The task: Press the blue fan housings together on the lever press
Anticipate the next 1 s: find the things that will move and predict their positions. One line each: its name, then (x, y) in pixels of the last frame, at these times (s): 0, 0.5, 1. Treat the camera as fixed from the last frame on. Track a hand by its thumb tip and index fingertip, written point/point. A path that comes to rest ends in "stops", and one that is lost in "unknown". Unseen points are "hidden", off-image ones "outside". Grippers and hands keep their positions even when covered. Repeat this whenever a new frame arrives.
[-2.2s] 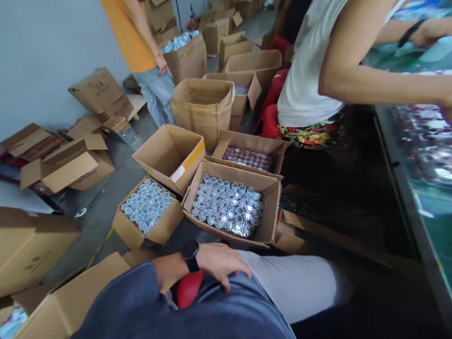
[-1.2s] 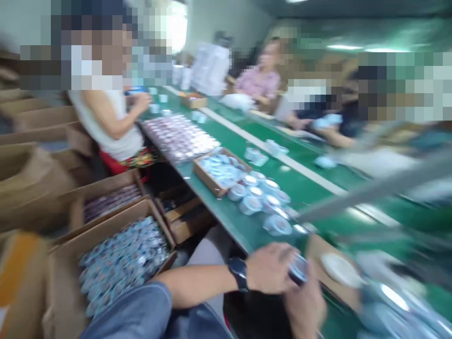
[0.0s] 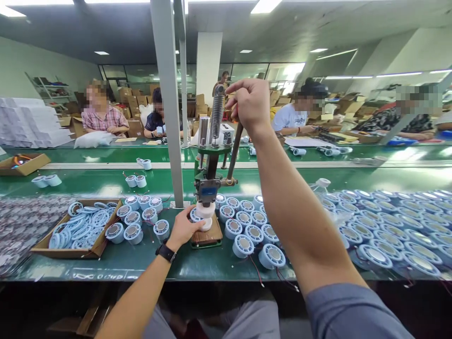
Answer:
press lever with red knob: (237, 139) (256, 172) (246, 147)
left hand: (203, 221)/(200, 207) (209, 224)/(197, 201) (202, 233)/(199, 215)
right hand: (244, 84)/(227, 94) (262, 155)/(239, 147) (257, 120)/(252, 97)

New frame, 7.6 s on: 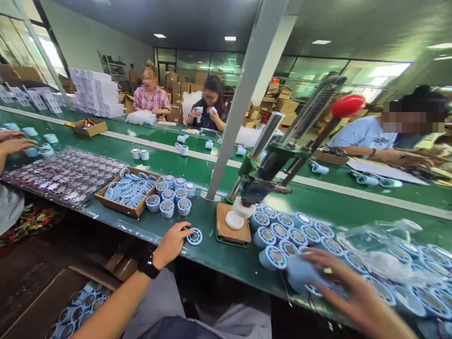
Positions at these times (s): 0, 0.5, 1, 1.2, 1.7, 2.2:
blue fan housing: hidden (235, 256) (220, 251) (224, 253) (220, 249) (225, 255)
blue slotted ring cover: (194, 236) (197, 234) (198, 248) (199, 244) (201, 262) hidden
left hand: (183, 237)/(196, 236) (199, 245)/(203, 223) (187, 243)/(202, 233) (184, 242)/(201, 228) (200, 241)/(203, 226) (186, 235)/(192, 236)

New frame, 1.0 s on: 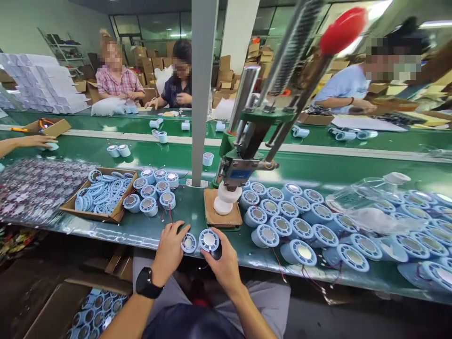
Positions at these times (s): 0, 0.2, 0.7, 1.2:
blue slotted ring cover: (188, 243) (188, 239) (190, 259) hidden
left hand: (176, 241)/(190, 226) (172, 241)/(188, 222) (188, 237)/(189, 221) (170, 235)/(178, 234)

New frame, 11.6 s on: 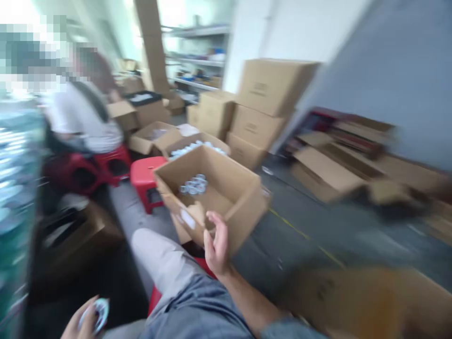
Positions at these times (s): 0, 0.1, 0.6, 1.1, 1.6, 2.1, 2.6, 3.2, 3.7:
blue slotted ring cover: hidden (97, 326) outside hidden outside outside outside hidden hidden
open cardboard box with a few blue rings: (208, 196) (211, 205) hidden hidden hidden hidden hidden hidden hidden
right hand: (207, 231)/(210, 217) (171, 250)/(166, 239) outside outside outside outside outside unknown

